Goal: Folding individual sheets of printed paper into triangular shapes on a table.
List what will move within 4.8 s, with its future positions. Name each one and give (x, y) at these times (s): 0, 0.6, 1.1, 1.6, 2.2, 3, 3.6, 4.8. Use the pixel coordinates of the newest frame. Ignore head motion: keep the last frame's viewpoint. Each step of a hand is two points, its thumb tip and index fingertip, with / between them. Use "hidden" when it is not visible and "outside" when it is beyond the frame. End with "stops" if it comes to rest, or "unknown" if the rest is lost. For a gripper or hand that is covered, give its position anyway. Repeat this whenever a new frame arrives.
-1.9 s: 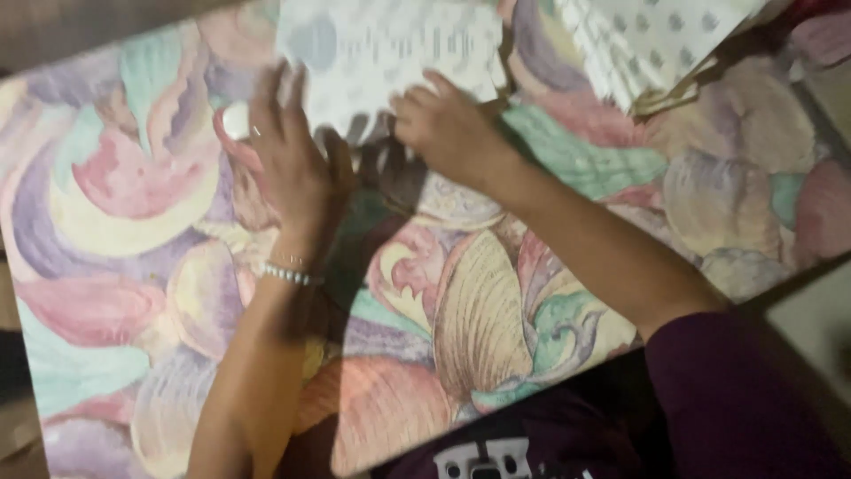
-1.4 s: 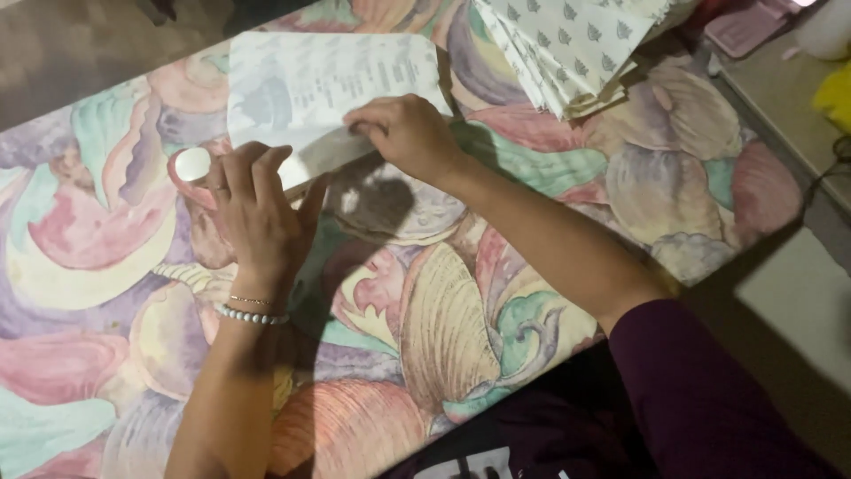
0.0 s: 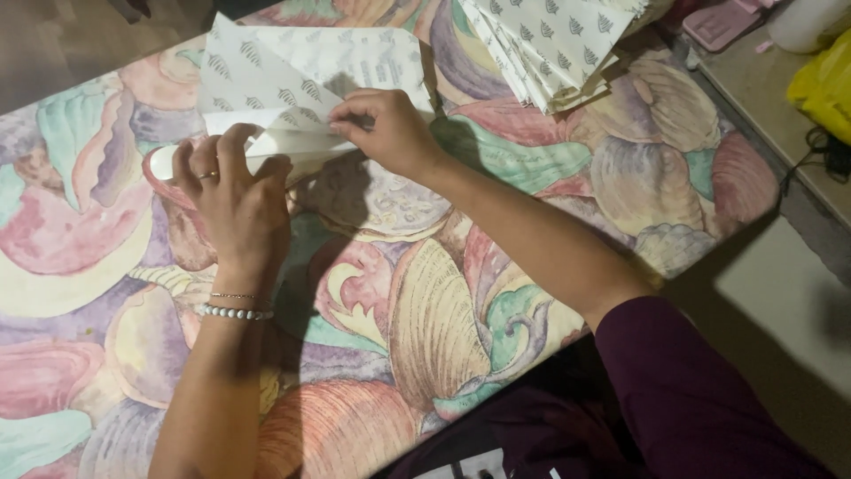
printed white paper sheets: (312, 90) (308, 98) (303, 90) (303, 92) (334, 151) (571, 76) (588, 87) (384, 241)
single printed white paper sheet: hidden hidden hidden hidden hidden (325, 81) (268, 105) (314, 103)
left hand: (294, 157)/(280, 165) (262, 147)/(257, 163) (216, 159)/(218, 159) (272, 169)/(257, 171) (262, 175)/(249, 182) outside/(114, 67) (213, 162)/(231, 156) (180, 226)/(323, 206)
right hand: (330, 122)/(327, 122) (320, 161)/(323, 152) (325, 134)/(330, 131) (371, 136)/(340, 111) (400, 178)/(398, 83) outside (684, 10)/(660, 15) (423, 302)/(395, 308)

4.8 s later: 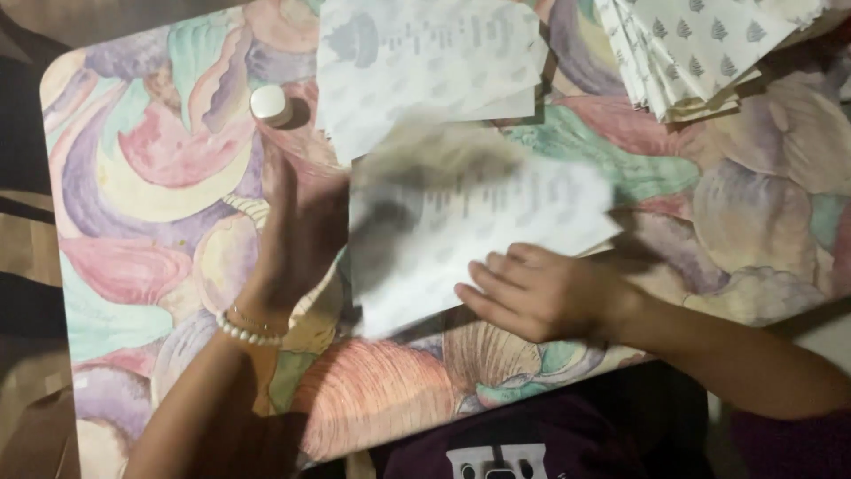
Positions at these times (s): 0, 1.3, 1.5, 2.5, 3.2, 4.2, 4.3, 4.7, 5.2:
printed white paper sheets: (465, 220) (394, 199) (403, 208) (397, 201) (404, 191) (363, 210) (363, 209) (382, 245) (445, 305)
left hand: (306, 165)/(425, 173) (272, 241)/(280, 243) (279, 236)/(283, 243) (268, 241)/(280, 232) (273, 238)/(286, 230) (278, 244)/(292, 226) (278, 246)/(293, 229) (294, 267)/(307, 284) (351, 248)/(352, 224)
right hand: (491, 288)/(463, 287) (507, 187)/(565, 83) (515, 188)/(558, 89) (529, 191)/(550, 88) (519, 194)/(546, 107) (416, 170)/(423, 158) (416, 171)/(422, 159) (456, 178)/(447, 182) (430, 228)/(428, 226)

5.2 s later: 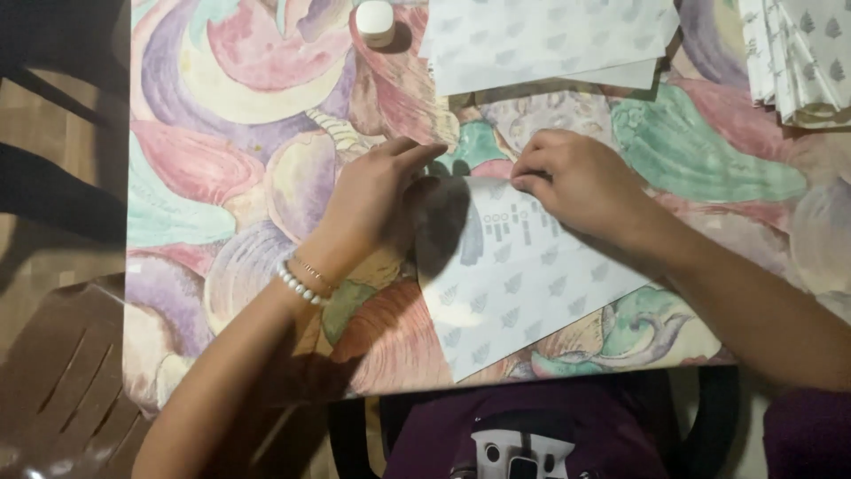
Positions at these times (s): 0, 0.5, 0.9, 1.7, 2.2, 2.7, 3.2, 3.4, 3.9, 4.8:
printed white paper sheets: (519, 263) (516, 261) (513, 262) (512, 268) (516, 270) (527, 266) (528, 268) (529, 270) (533, 268) (543, 269)
left hand: (434, 186)/(442, 161) (430, 183)/(434, 190) (416, 186)/(416, 200) (431, 216)/(430, 209) (448, 217)/(451, 203) (456, 238)/(465, 214) (468, 245)/(496, 197) (474, 242)/(484, 207) (482, 263)/(509, 206) (526, 236)/(548, 191)
right hand: (519, 182)/(516, 180) (523, 183)/(519, 181) (535, 193)/(518, 193) (559, 201)/(475, 184) (543, 195)/(489, 196) (616, 208)/(560, 189) (621, 209)/(527, 188) (604, 205)/(529, 188) (650, 214)/(588, 194) (638, 210)/(622, 218)

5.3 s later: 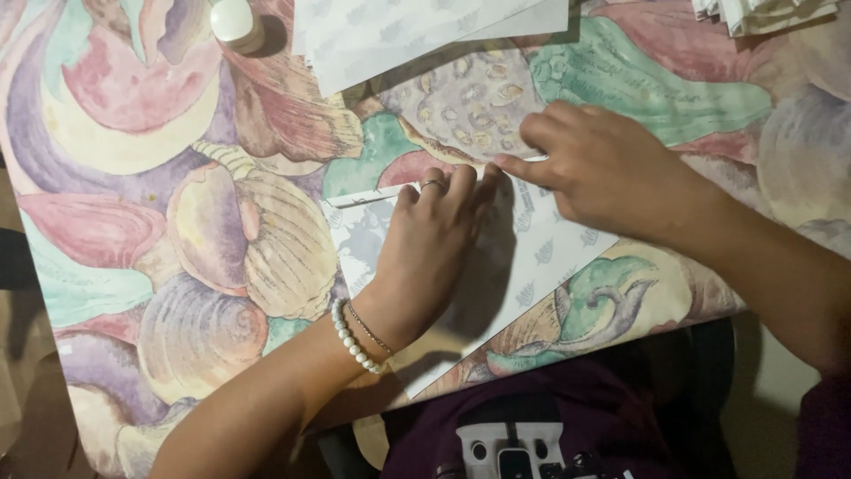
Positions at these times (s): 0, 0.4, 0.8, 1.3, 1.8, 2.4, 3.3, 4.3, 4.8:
printed white paper sheets: (485, 255) (487, 258) (486, 257) (473, 264) (483, 249) (495, 131) (431, 136) (498, 233) (515, 202)
left hand: (457, 227)/(490, 165) (455, 222)/(488, 170) (445, 217)/(479, 166) (404, 256)/(388, 196) (462, 188)/(476, 155) (393, 171)/(389, 123) (377, 217)/(364, 199) (378, 225)/(387, 215) (371, 222)/(380, 217)
right hand: (564, 175)/(498, 156) (641, 158)/(582, 151) (579, 172)/(504, 158) (609, 157)/(532, 160) (632, 154)/(587, 133) (593, 148)/outside (469, 185)/(487, 104) (506, 161)/(419, 165) (467, 336)/(447, 309)

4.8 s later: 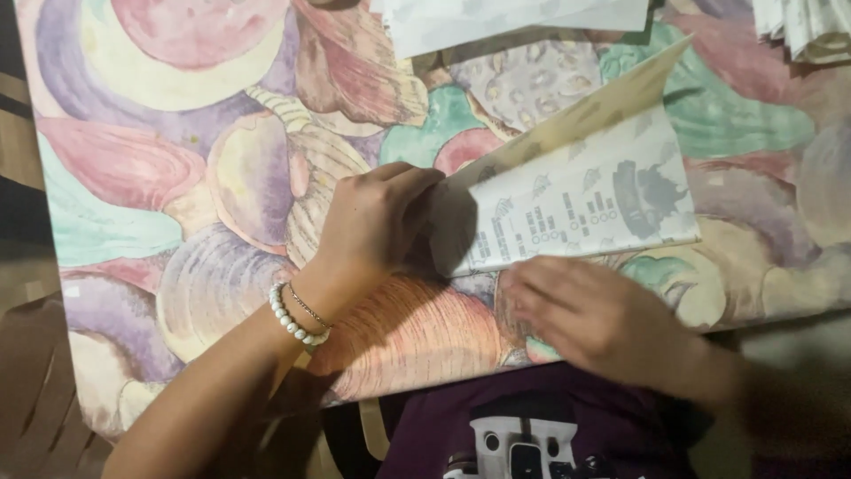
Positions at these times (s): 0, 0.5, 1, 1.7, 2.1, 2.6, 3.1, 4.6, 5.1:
printed white paper sheets: (585, 186) (609, 196) (613, 217) (590, 213) stops
left hand: (431, 191)/(440, 187) (474, 267)/(484, 261) (464, 276)/(485, 267) (468, 289)/(469, 288) (467, 291)/(470, 284) (466, 290)/(476, 280) (458, 281)/(475, 269) (466, 288)/(478, 269) (460, 282)/(482, 268)
right hand: (521, 314)/(506, 285) (501, 333)/(506, 294) (538, 306)/(528, 290) (557, 270)/(537, 258) (599, 261)/(572, 253) (604, 262)/(581, 251) (606, 261)/(579, 253) (579, 270)/(556, 257) (606, 266)/(583, 256)

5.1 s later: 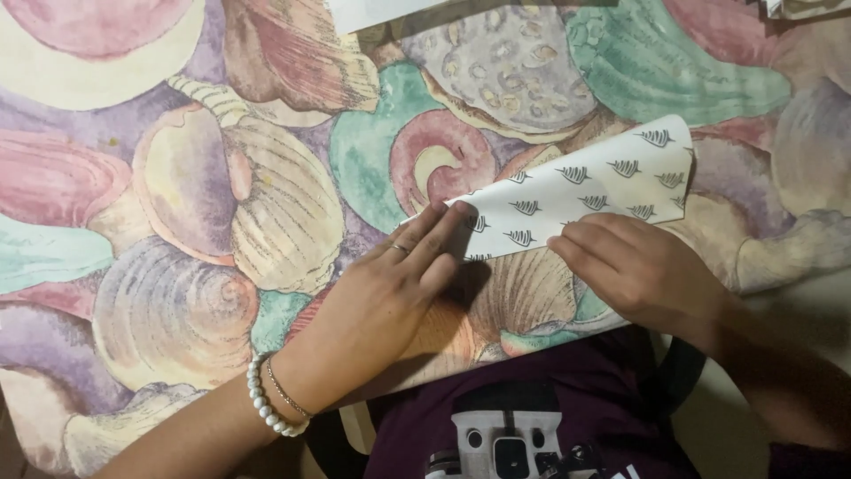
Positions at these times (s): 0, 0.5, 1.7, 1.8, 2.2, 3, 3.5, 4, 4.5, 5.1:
printed white paper sheets: (558, 197) (554, 185) (565, 192) (567, 193) (565, 193) (566, 193) (565, 180) (560, 188) stops
left hand: (424, 280)/(446, 263) (433, 280)/(456, 243) (441, 272)/(464, 265) (434, 273)/(470, 257) (411, 270)/(480, 245) (462, 267)/(527, 222) (455, 264)/(518, 218) (453, 268)/(512, 222) (472, 277)/(522, 232) (463, 275)/(515, 233)
right hand: (578, 250)/(553, 242) (499, 261)/(476, 194) (630, 232)/(607, 229) (626, 234)/(608, 230) (617, 239)/(608, 231) (620, 237)/(597, 232) (556, 252)/(533, 186) (610, 153)/(601, 141) (628, 239)/(599, 228) (612, 250)/(595, 226)

